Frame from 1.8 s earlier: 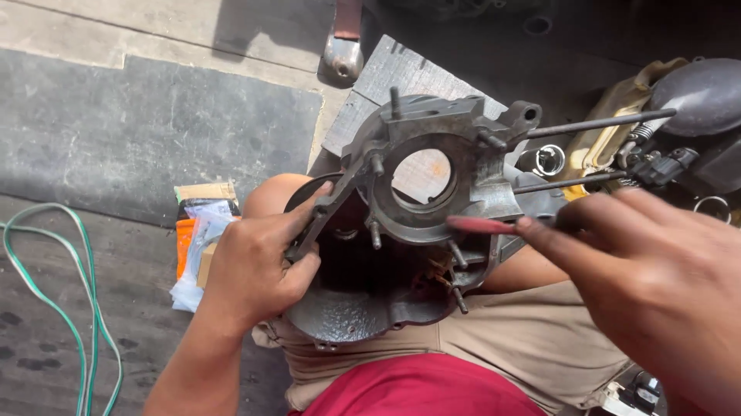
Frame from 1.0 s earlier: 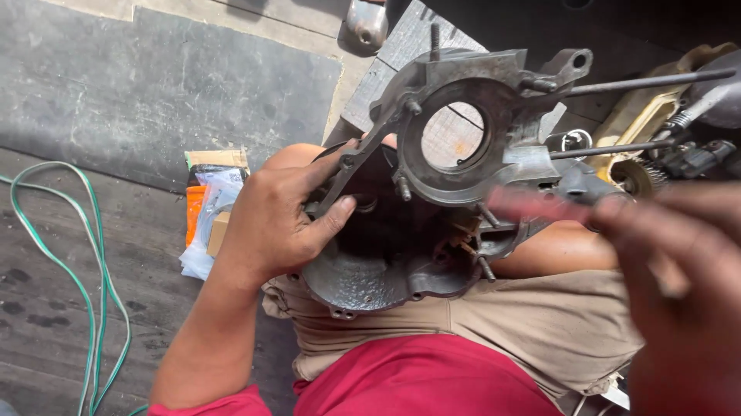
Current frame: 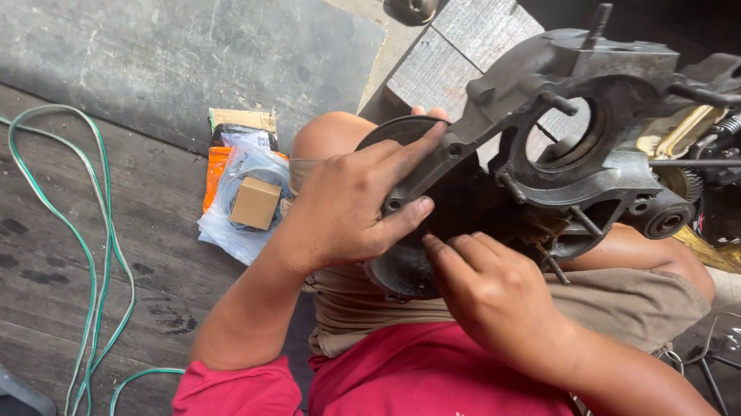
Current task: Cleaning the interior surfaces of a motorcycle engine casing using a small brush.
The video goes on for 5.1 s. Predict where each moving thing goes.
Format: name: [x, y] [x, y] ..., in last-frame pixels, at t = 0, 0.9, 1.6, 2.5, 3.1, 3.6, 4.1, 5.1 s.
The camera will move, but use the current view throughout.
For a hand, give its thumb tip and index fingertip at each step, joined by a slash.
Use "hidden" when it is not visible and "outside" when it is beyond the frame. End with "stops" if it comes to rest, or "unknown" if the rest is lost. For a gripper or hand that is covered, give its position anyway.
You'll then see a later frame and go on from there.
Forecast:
gray metal engine casing half with long studs: [521, 194] [605, 142] [577, 112] [597, 82] [596, 75] [594, 72] [590, 71] [596, 66]
small red-handled brush: [426, 235] hidden [681, 219] [583, 156] [511, 109] [516, 115] [524, 121] [527, 107]
left hand: [422, 206]/[436, 128] [501, 104]/[546, 53] [524, 40]/[552, 9] [521, 44]/[537, 26] [498, 44]/[510, 35] [496, 44]/[507, 42] [493, 46]/[506, 44] [499, 38]/[507, 43]

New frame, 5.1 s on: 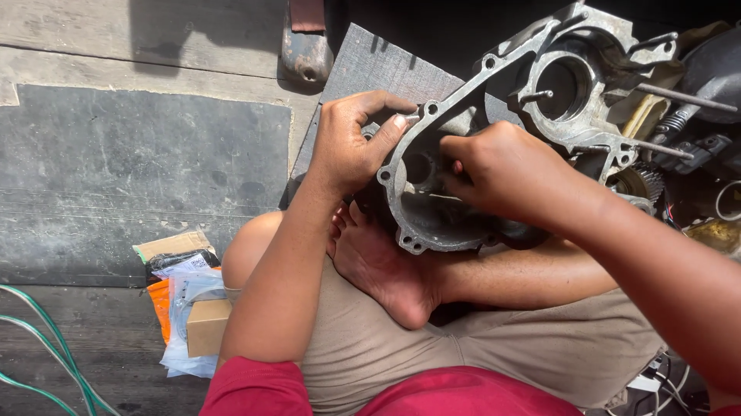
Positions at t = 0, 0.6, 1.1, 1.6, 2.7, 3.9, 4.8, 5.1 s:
gray metal engine casing half with long studs: [519, 133] [517, 144] [516, 147] [515, 146] stops
small red-handled brush: [456, 168] [494, 201] [535, 212] [517, 209] [466, 217] [479, 213] [446, 240] [448, 239]
right hand: [452, 182]/[462, 179] [505, 220]/[487, 208] [564, 229]/[543, 227] [565, 219]/[539, 213] [477, 254]/[506, 240] [488, 231]/[475, 216] [463, 275]/[456, 257] [459, 257]/[446, 241]

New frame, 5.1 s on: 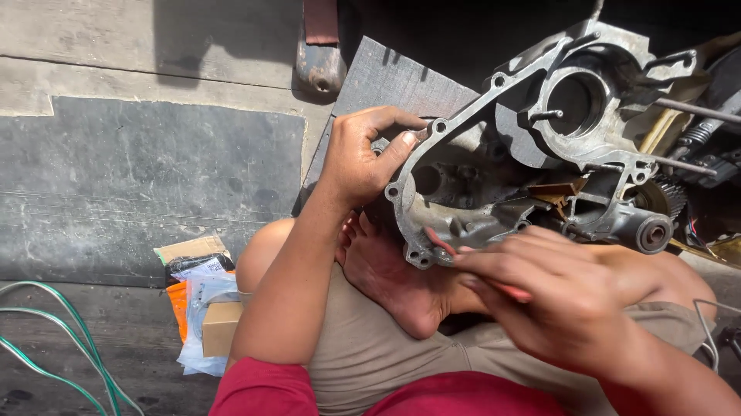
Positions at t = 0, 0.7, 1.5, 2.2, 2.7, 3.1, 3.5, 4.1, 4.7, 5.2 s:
gray metal engine casing half with long studs: [524, 162] [529, 149] [528, 150] [527, 148] [527, 148] [527, 151] [535, 147] [527, 148] [530, 152] [526, 138]
small red-handled brush: [457, 255] [456, 237] [440, 203] [467, 204] [420, 244] [457, 168] [448, 192] [508, 127] [498, 132] [456, 108]
left hand: [411, 134]/[424, 123] [406, 131]/[420, 118] [405, 130]/[419, 115] [399, 128]/[417, 114] [392, 126]/[416, 114] [399, 127]/[415, 115] [384, 126]/[419, 117] stops
right hand: [469, 274]/[455, 257] [473, 266]/[464, 253] [465, 251]/[442, 235] [458, 213]/[456, 201] [451, 302]/[439, 285] [497, 216]/[469, 177] [480, 210]/[471, 196] [532, 173]/[516, 149] [511, 175]/[510, 166] [487, 150]/[473, 131]

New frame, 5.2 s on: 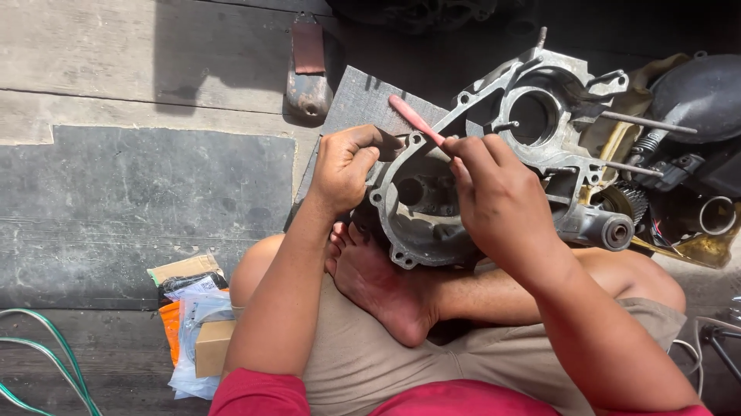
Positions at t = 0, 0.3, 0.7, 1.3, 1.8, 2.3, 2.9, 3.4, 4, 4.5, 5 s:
gray metal engine casing half with long studs: [492, 156] [488, 164] [488, 167] [493, 169] [494, 167] [494, 171] [490, 173] [489, 170] [490, 171] [498, 172] [496, 169]
small red-handled brush: [432, 133] [442, 172] [472, 145] [502, 121] [491, 126] [498, 122] [483, 111] [482, 134] [566, 104] [554, 98] [518, 113]
right hand: [460, 166]/[447, 151] [472, 199]/[459, 187] [495, 183]/[482, 165] [514, 166]/[512, 143] [502, 171]/[501, 153] [505, 167]/[503, 151] [494, 154]/[490, 136] [494, 177]/[489, 158] [591, 129]/[578, 114] [583, 118]/[568, 105] [558, 132]/[545, 115]

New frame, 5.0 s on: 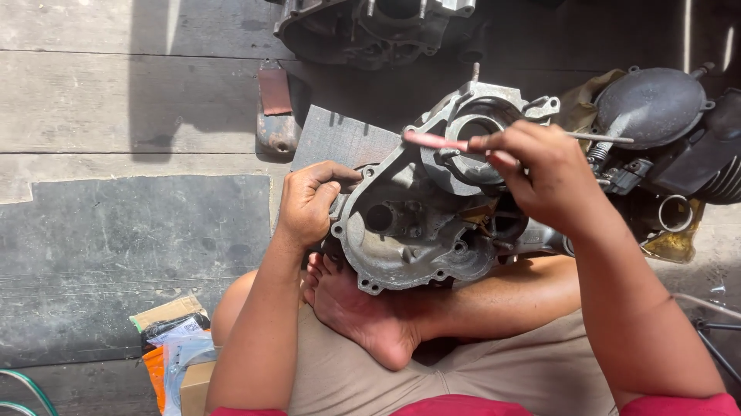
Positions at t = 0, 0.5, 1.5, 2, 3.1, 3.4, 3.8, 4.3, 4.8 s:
gray metal engine casing half with long studs: [446, 196] [446, 195] [442, 197] [444, 196] [446, 201] [446, 199] [448, 193] [439, 188] [434, 185]
small red-handled brush: [457, 146] [475, 125] [505, 142] [525, 141] [520, 64] [506, 64] [569, 110] [543, 141] [590, 131]
left hand: [333, 191]/[357, 182] [333, 190]/[357, 180] [332, 188]/[357, 181] [328, 189]/[354, 178] [328, 190]/[354, 180] [328, 188]/[353, 177] [327, 186]/[352, 175] [324, 182]/[347, 172] [318, 180]/[341, 169]
right hand: [494, 161]/[479, 146] [502, 147]/[489, 132] [525, 168]/[512, 156] [540, 167]/[536, 146] [538, 65]/[539, 69] [538, 57]/[534, 58] [601, 124]/[600, 112] [578, 144]/[579, 134] [604, 146]/[608, 139]

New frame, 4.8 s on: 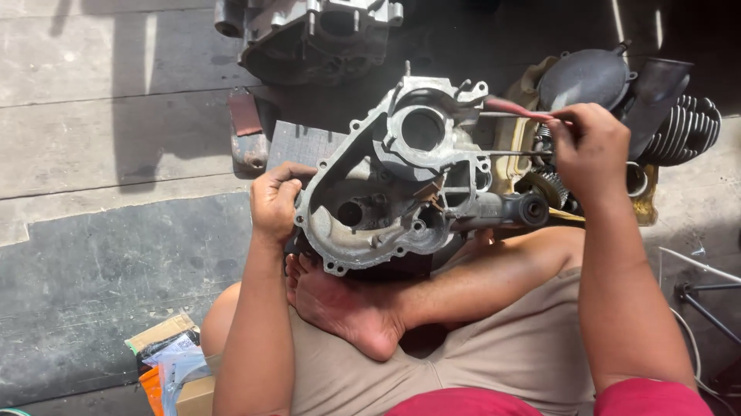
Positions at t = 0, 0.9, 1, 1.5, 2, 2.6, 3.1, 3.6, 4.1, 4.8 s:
gray metal engine casing half with long studs: [401, 181] [393, 182] [393, 184] [387, 181] [371, 195] [346, 195] [332, 200] [351, 198] [361, 196] [370, 191]
small red-handled brush: [533, 114] [531, 120] [493, 140] [503, 135] [494, 131] [493, 123] [516, 131] [479, 133] [467, 146] [432, 131]
left hand: [295, 188]/[314, 176] [290, 184]/[308, 175] [291, 183]/[308, 176] [283, 189]/[297, 180] [274, 194]/[285, 188] [256, 201]/[272, 187] [241, 200]/[256, 184] [263, 195]/[271, 191] [270, 190]/[279, 187] [276, 189]/[288, 182]
right hand: [548, 126]/[550, 119] [553, 124]/[553, 120] [522, 134]/[521, 131] [520, 144]/[519, 142] [512, 133]/[513, 134] [501, 135]/[506, 134] [532, 134]/[536, 126] [496, 136]/[502, 135] [493, 139]/[495, 138] [454, 140]/[457, 139]

